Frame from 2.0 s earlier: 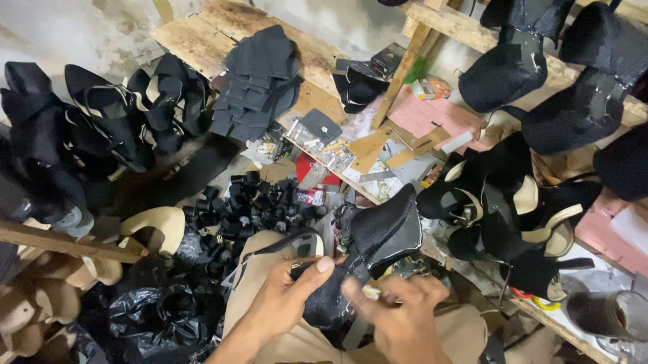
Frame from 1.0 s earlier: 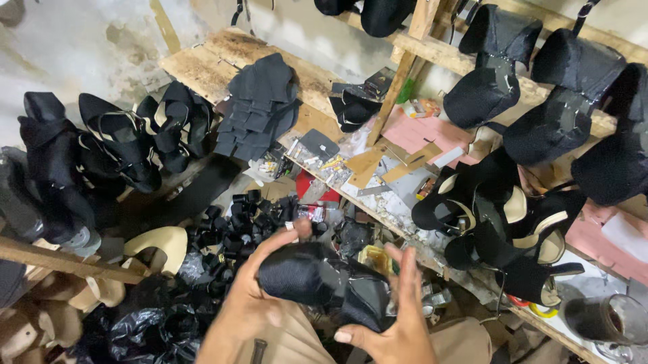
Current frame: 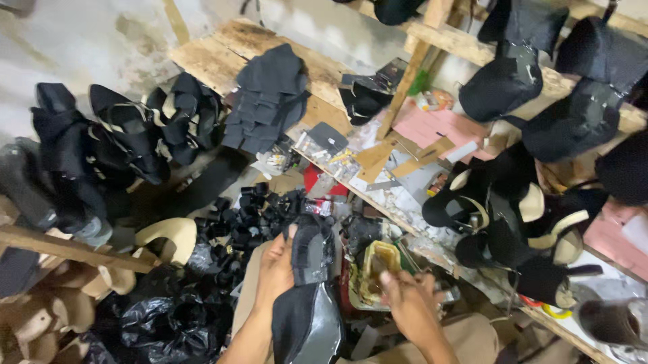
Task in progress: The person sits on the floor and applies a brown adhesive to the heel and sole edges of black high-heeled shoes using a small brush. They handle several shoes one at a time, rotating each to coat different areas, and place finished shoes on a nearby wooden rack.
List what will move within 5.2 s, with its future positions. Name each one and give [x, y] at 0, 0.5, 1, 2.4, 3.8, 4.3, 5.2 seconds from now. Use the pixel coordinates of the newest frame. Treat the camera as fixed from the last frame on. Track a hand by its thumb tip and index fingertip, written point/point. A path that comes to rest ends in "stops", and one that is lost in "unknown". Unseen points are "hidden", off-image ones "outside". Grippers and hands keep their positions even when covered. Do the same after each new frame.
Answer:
black high-heeled shoe: [310, 293] [337, 304] [327, 309] [326, 321] [333, 295] [355, 293] [389, 301]
left hand: [293, 231]/[308, 230] [333, 242]/[347, 247] [350, 247]/[358, 263] [357, 260]/[371, 277] [304, 280]/[326, 265] [335, 289]/[355, 283] [373, 306]/[394, 301]
right hand: [385, 277]/[384, 284] [385, 303]/[371, 265] [404, 311]/[370, 277] [412, 319]/[395, 295] [402, 299]/[414, 292] [437, 278]/[414, 297] [440, 337]/[413, 328]

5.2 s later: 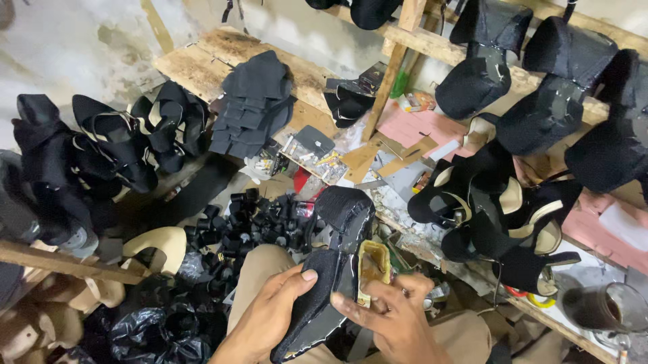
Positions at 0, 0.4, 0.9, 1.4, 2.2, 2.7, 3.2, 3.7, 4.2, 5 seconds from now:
black high-heeled shoe: [326, 273] [331, 270] [340, 286] [336, 278] [323, 273] [321, 260] [341, 266] [340, 259] [336, 256] [319, 225]
left hand: [311, 276]/[332, 274] [314, 271]/[336, 269] [322, 287]/[342, 292] [317, 272]/[334, 273] [293, 242]/[308, 252] [314, 246]/[315, 255] [339, 247]/[340, 259] [340, 234]/[341, 249] [331, 223]/[333, 236] [310, 223]/[321, 226]
right hand: [366, 300]/[339, 290] [358, 325]/[326, 318] [396, 291]/[364, 267] [361, 327]/[334, 318] [369, 283]/[381, 258] [395, 279]/[373, 277] [378, 292]/[358, 263] [366, 313]/[340, 309] [344, 319]/[339, 302] [382, 294]/[388, 272]

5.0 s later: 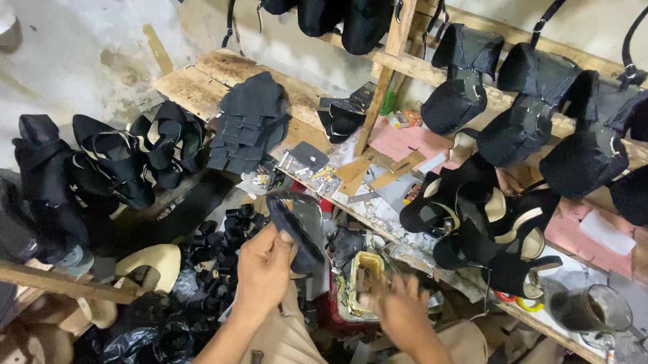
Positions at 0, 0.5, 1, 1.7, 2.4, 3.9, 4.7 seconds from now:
black high-heeled shoe: [299, 233] [327, 262] [347, 285] [345, 301] [313, 291] [337, 309] [320, 312]
left hand: [290, 231]/[301, 234] [311, 265]/[321, 247] [336, 287]/[348, 259] [345, 292]/[339, 299] [317, 249]/[334, 266] [342, 275]/[354, 288] [324, 250]/[338, 267]
right hand: [361, 299]/[368, 279] [379, 275]/[362, 298] [375, 308]/[362, 270] [408, 282]/[386, 258] [362, 293]/[362, 267] [365, 316]/[338, 319] [350, 349]/[321, 326]

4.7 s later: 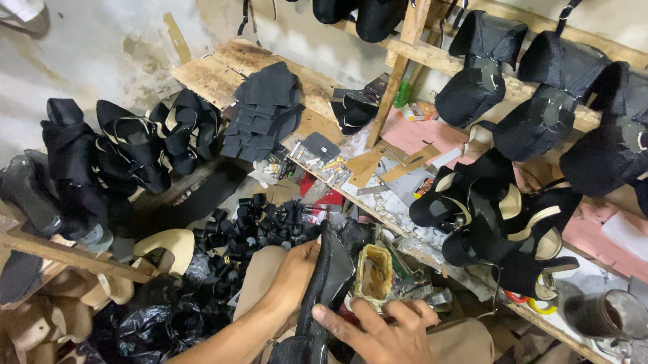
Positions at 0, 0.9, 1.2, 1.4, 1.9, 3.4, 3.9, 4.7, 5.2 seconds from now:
black high-heeled shoe: [322, 298] [330, 300] [326, 295] [327, 292] [342, 294] hidden outside hidden hidden
black high-heeled shoe: [490, 209] [490, 209] [490, 209] [490, 209] [490, 209] [490, 209] [490, 209] [493, 240] [410, 276]
left hand: [329, 240]/[342, 257] [339, 243]/[353, 254] [337, 244]/[345, 251] [339, 247]/[348, 255] [348, 252]/[363, 260] [523, 252]/[523, 199] [423, 237]/[427, 220] [479, 237]/[501, 250] [399, 249]/[431, 296]
right hand: [347, 334]/[321, 310] [365, 318]/[327, 317] [332, 324]/[330, 322] [393, 305]/[354, 271] [396, 285]/[367, 242] unknown

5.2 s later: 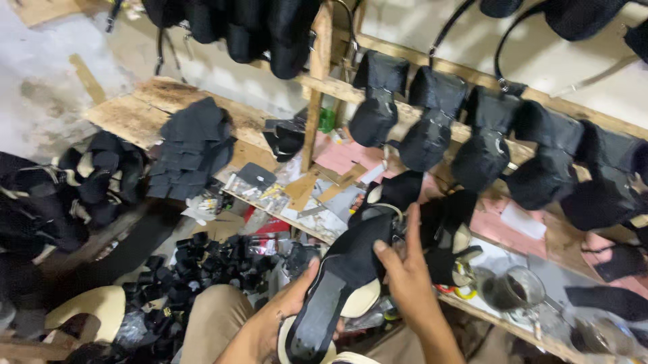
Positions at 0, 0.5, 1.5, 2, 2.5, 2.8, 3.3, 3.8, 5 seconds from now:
black high-heeled shoe: [339, 283] [242, 277] [320, 253] [322, 263] [318, 305] [299, 295] [279, 301] [282, 305] [230, 332]
left hand: [311, 256]/[343, 292] [222, 309]/[229, 291] [280, 289]/[295, 285] [280, 292]/[294, 290] [271, 283]/[290, 280] [237, 311]/[252, 246] [245, 291]/[263, 277] [255, 290]/[265, 275] [241, 278]/[251, 282]
right hand: [378, 246]/[417, 207] [298, 245]/[312, 211] [327, 325]/[316, 291] [330, 315]/[307, 306] [322, 333]/[317, 324] [303, 344]/[338, 304] [307, 310]/[301, 289] [307, 300]/[292, 283] [319, 311]/[328, 283]

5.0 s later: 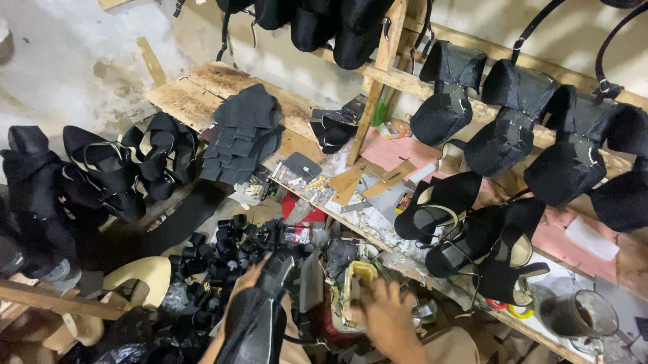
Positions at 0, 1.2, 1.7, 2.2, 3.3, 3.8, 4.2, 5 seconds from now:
black high-heeled shoe: [258, 313] [303, 307] [302, 317] [295, 291] [261, 284] [328, 271] [334, 279] [337, 282]
left hand: [274, 264]/[283, 269] [310, 253]/[314, 254] [320, 264]/[332, 269] [284, 234]/[293, 239] [231, 266]/[263, 258] [306, 287]/[321, 273] [308, 294]/[327, 280] [317, 280]/[332, 271]
right hand: [348, 307]/[358, 281] [351, 316]/[324, 300] [348, 309]/[327, 295] [336, 290]/[329, 277] [374, 294]/[373, 296] [363, 315]/[354, 273] [366, 295]/[356, 277] [340, 316]/[354, 315]

